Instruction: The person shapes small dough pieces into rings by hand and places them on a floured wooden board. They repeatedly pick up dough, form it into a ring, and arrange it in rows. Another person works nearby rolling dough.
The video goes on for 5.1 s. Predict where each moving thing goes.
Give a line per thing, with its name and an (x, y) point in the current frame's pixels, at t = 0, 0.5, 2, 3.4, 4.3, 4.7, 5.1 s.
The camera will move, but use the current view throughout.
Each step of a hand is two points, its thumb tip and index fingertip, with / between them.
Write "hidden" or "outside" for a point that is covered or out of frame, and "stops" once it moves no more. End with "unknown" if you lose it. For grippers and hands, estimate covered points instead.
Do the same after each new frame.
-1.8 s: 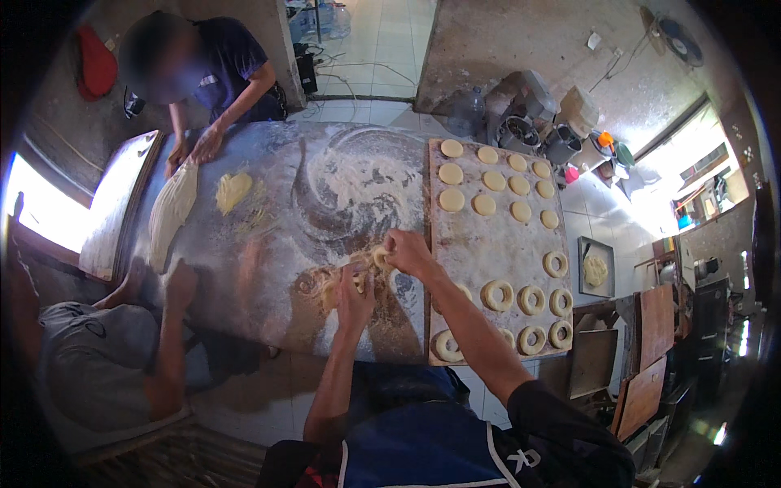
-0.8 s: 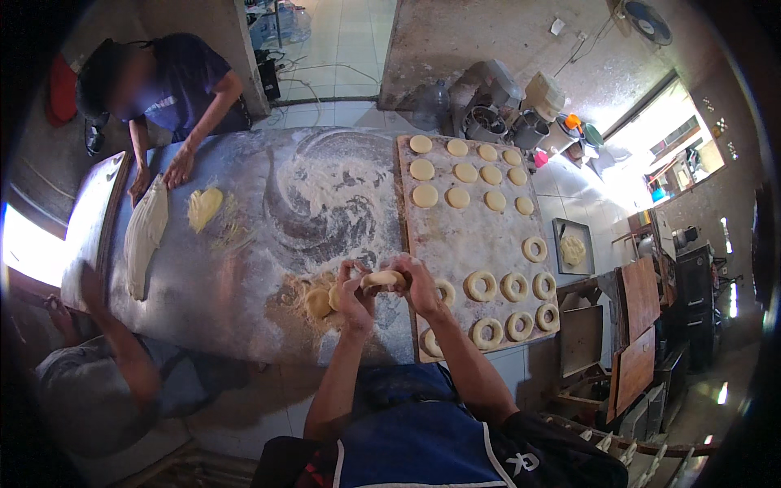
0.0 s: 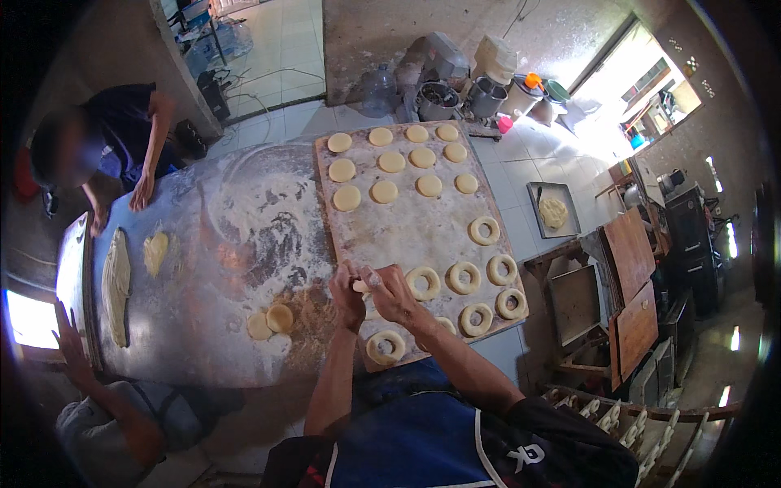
pale dough piece: (361, 287) (423, 265) (448, 232) stops
pale dough piece: (279, 318) (279, 318) (293, 316) (314, 315) (388, 283) (410, 242) (408, 242)
left hand: (321, 267)/(343, 272) (404, 249)/(410, 261) (293, 324)/(279, 307) (292, 296)/(307, 309) (380, 272)/(376, 267) (386, 236)/(375, 233) (394, 240)/(384, 232)
right hand: (361, 280)/(365, 278) (425, 254)/(428, 267) (366, 311)/(362, 289) (320, 294)/(330, 319) (396, 267)/(399, 287) (425, 246)/(435, 222) (434, 286)/(438, 257)

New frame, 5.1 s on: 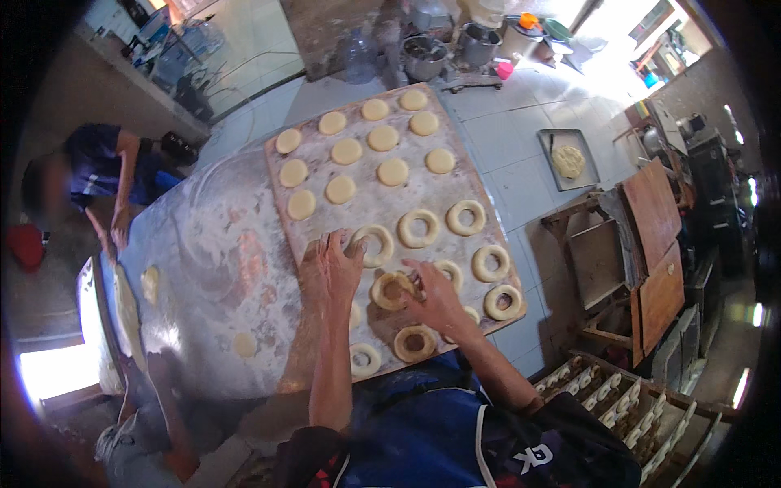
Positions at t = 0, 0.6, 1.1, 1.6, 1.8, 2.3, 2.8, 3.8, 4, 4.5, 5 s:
pale dough piece: (244, 344) (251, 345) (257, 343) (254, 352) (274, 347) (293, 330) (316, 311) (328, 267) stops
pale dough piece: (301, 205) (301, 205) (301, 205) (301, 205) (301, 205) (301, 205) (301, 205) (310, 199) (314, 211) (241, 348) (243, 341)
pale dough piece: (340, 189) (340, 189) (340, 189) (340, 189) (340, 189) (340, 189) (340, 189) (339, 194) (343, 201) (253, 314) (250, 317)
left hand: (359, 242)/(347, 235) (257, 350)/(245, 339) (264, 344)/(261, 334) (261, 351)/(249, 335) (255, 331)/(262, 325) (272, 311)/(290, 318) (313, 294)/(292, 283) (313, 203)/(301, 192) (318, 210)/(304, 199) (242, 347)/(230, 343) (245, 346)/(245, 338)
right hand: (407, 293)/(408, 260) (317, 338)/(311, 320) (262, 349)/(256, 329) (259, 329)/(271, 337) (272, 324)/(277, 335) (293, 322)/(302, 321) (311, 310)/(318, 305) (348, 198)/(345, 187) (350, 202)/(349, 193) (257, 300)/(252, 288) (250, 349)/(247, 329)

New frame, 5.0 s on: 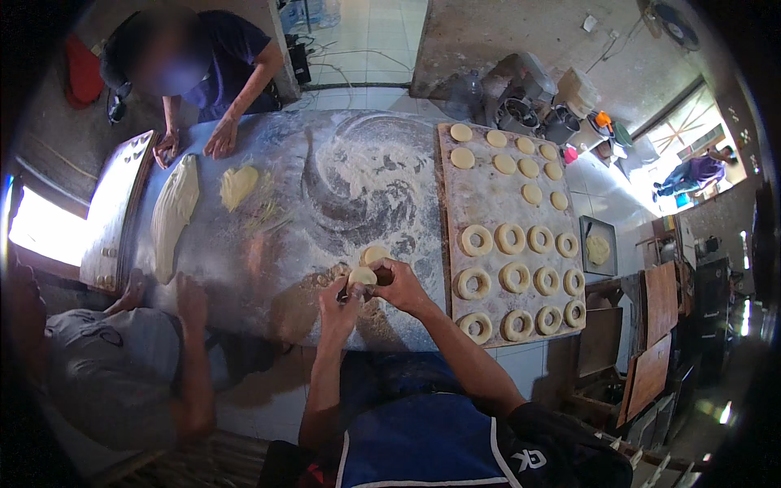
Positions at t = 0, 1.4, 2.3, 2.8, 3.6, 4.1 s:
pale dough piece: (362, 278) hidden (472, 200) stops
pale dough piece: (532, 194) (532, 194) (528, 193) (523, 200) (401, 288) (399, 289)
left hand: (357, 285)/(354, 279) (412, 241)/(423, 241) (446, 200)/(440, 191) (361, 254)/(358, 252) (383, 300)/(379, 293) (392, 295)/(386, 286)
right hand: (363, 290)/(363, 271) (442, 248)/(445, 258) (523, 195)/(531, 184) (516, 204)/(522, 195) (408, 288)/(411, 271) (400, 297)/(410, 271)

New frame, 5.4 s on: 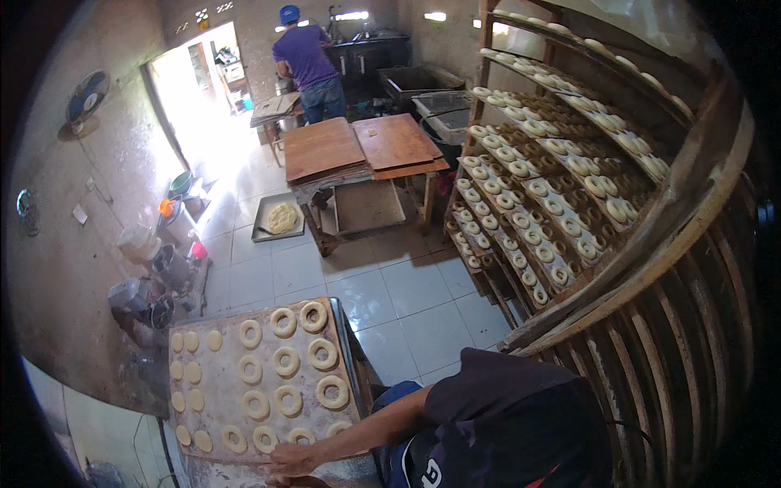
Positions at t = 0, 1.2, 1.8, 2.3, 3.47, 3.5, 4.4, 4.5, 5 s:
pale dough piece: hidden (248, 413) (231, 404) (223, 404) stops
pale dough piece: (214, 340) (214, 340) (220, 349) (225, 357) outside outside (290, 461) (292, 449) (272, 420)
left hand: (299, 409)/(295, 407) (246, 426)/(242, 430) (227, 409)/(219, 414) outside outside outside (285, 479)/(290, 472) (281, 463)/(289, 456) (256, 431)/(260, 427)
right hand: (265, 470)/(285, 464) (229, 410)/(244, 413) (218, 349)/(208, 340) (231, 364)/(223, 356) outside/(283, 487) outside (269, 455)/(293, 456) (278, 450)/(292, 447) (258, 425)/(267, 421)

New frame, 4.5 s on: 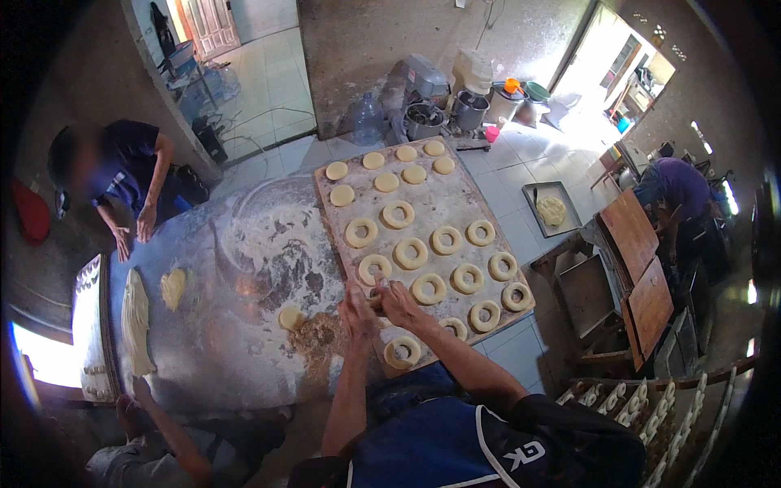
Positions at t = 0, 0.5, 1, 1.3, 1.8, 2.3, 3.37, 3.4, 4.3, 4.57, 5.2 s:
pale dough piece: (375, 300) (401, 272) (424, 248) (434, 213) stops
pale dough piece: (443, 165) (443, 165) (443, 165) (443, 165) (439, 167) (444, 178) hidden hidden hidden hidden (321, 327)
pale dough piece: (387, 182) (387, 182) (387, 182) (387, 182) (387, 182) (395, 181) (289, 339) (289, 338) hidden hidden hidden
left hand: (353, 289)/(361, 294) (379, 255)/(382, 257) (401, 238)/(404, 236) (410, 207)/(400, 202) (412, 201)/(403, 195) (396, 188)/(386, 178) (289, 342)/(290, 338) (291, 344)/(292, 340) (312, 305)/(313, 297) (347, 284)/(347, 278) (376, 259)/(372, 259)
right hand: (372, 287)/(375, 297) (401, 266)/(402, 271) (431, 240)/(427, 244) (441, 211)/(446, 215) (440, 173)/(442, 158) (438, 181)/(440, 175) (295, 342)/(293, 326) (296, 344)/(295, 328) (314, 301)/(320, 300) (338, 281)/(348, 289) (400, 253)/(403, 267)

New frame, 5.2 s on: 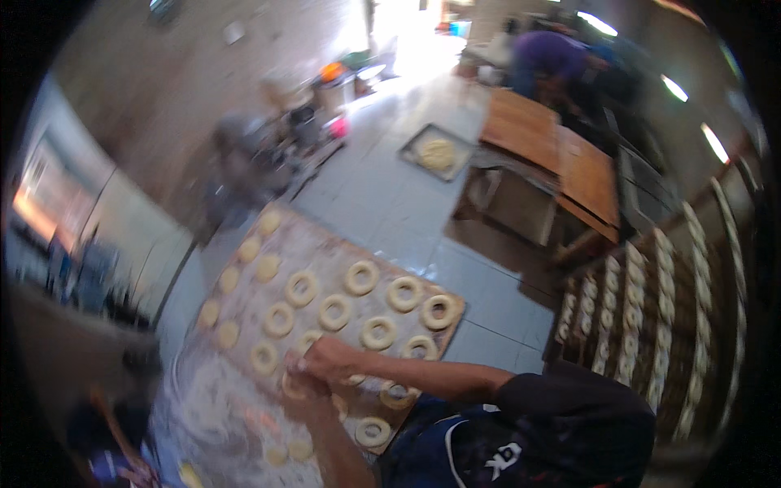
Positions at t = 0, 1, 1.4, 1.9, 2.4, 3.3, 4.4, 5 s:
pale dough piece: (227, 334) (227, 334) (230, 333) (233, 331) (278, 478) stops
pale dough piece: (267, 267) (267, 267) (267, 267) (267, 273) (226, 403) (270, 462) (271, 417) (253, 366)
left hand: (293, 369)/(294, 366) (318, 254)/(310, 252) (239, 319)/(229, 316) (242, 330)/(227, 329) (283, 476)/(270, 480) (268, 455)/(262, 450) (246, 424)/(265, 412) (237, 371)/(249, 362)
right hand: (300, 363)/(317, 364) (340, 254)/(341, 236) (283, 269)/(276, 256) (276, 275)/(269, 263) (230, 396)/(222, 387) (283, 460)/(258, 444) (257, 397)/(271, 394) (245, 364)/(259, 357)

